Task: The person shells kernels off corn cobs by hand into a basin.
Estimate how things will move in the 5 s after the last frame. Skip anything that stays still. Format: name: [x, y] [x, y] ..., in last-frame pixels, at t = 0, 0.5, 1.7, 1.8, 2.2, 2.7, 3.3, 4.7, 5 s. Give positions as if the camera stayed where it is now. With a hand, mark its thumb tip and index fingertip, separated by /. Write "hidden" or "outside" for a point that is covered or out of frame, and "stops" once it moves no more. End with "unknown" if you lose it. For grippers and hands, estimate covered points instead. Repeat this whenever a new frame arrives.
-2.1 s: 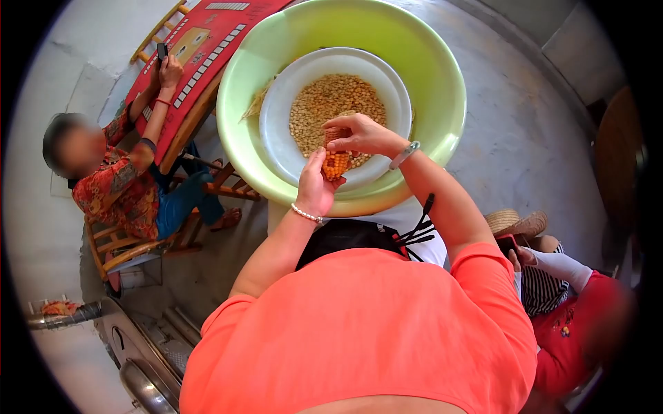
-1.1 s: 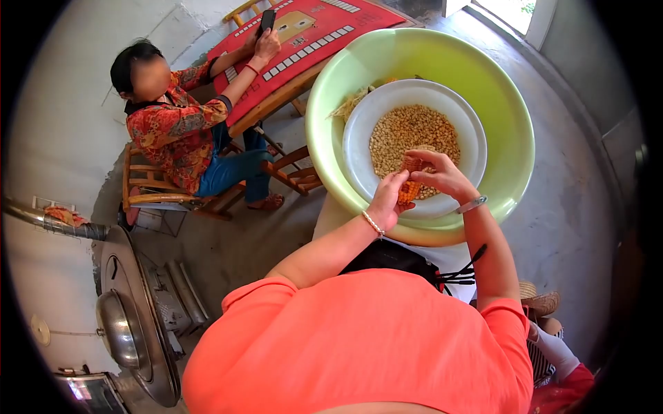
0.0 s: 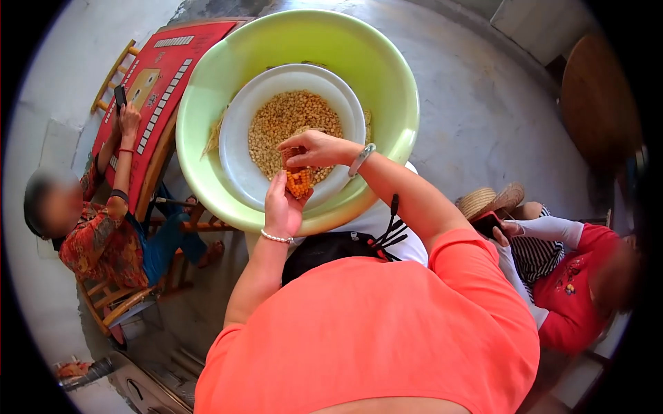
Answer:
orange corn cob piece with reddish core: [297, 174] [291, 162] [292, 165] [294, 166] [291, 166] [287, 169] [288, 173] [279, 185] [278, 181]
left hand: [283, 170]/[290, 164] [298, 182]/[286, 164] [293, 171]/[295, 162] [289, 170]/[295, 161] [276, 166]/[290, 160] [277, 167]/[287, 161] [273, 171]/[286, 163] [295, 193]/[279, 176] [294, 190]/[278, 173]
right hand: [289, 162]/[280, 149] [287, 152]/[284, 137] [286, 149]/[282, 141] [285, 147]/[281, 140] [285, 156]/[279, 143] [290, 167]/[277, 145] [291, 169]/[275, 148] [280, 176]/[268, 163] [282, 169]/[267, 159]

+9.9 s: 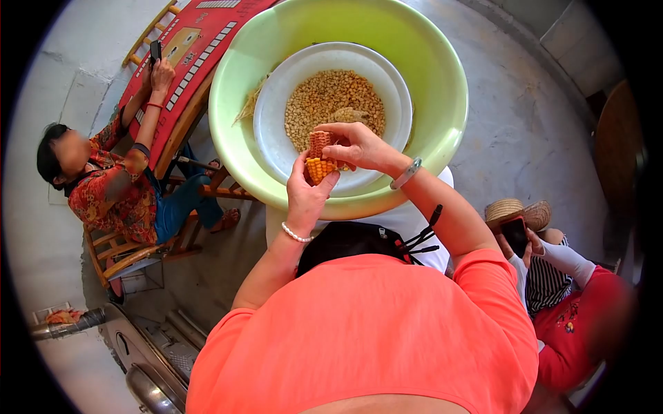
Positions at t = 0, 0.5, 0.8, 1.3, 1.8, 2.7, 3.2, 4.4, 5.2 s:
left hand: [335, 171]/[316, 148] [334, 172]/[318, 151] [326, 168]/[312, 151] [313, 162]/[314, 152] [321, 165]/[317, 153] [341, 174]/[324, 152] [336, 175]/[325, 155] [316, 163]/[303, 145] [347, 129]/[343, 114]
right hand: [326, 153]/[315, 132] [325, 153]/[315, 134] [338, 151]/[311, 129] [327, 157]/[318, 129] [332, 155]/[319, 131] [323, 163]/[314, 130] [325, 156]/[313, 131] [342, 147]/[348, 150] [346, 152]/[343, 153]

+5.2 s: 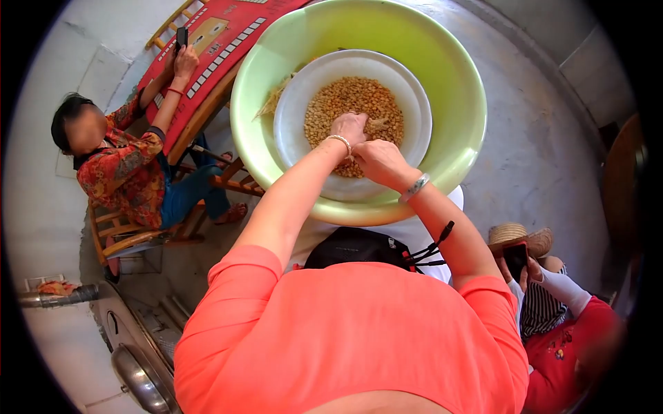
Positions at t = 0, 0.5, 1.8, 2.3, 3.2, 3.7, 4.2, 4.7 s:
small pale yellow corn cob: [373, 126] [346, 128] [349, 134] [346, 134] [350, 134] [365, 122] [419, 96] [391, 99]
left hand: [364, 137]/[362, 121] [353, 142]/[337, 121] [342, 142]/[334, 143] [334, 134]/[338, 139] [340, 136]/[340, 141] [334, 130]/[335, 128] [238, 123]/[264, 112] [277, 111]/[289, 109]
right hand: [363, 159]/[360, 159] [354, 134]/[359, 128] [351, 149]/[342, 123] [347, 144]/[339, 128] [348, 151]/[349, 125] [375, 115]/[362, 126] [433, 97]/[414, 94] [407, 94]/[391, 97]

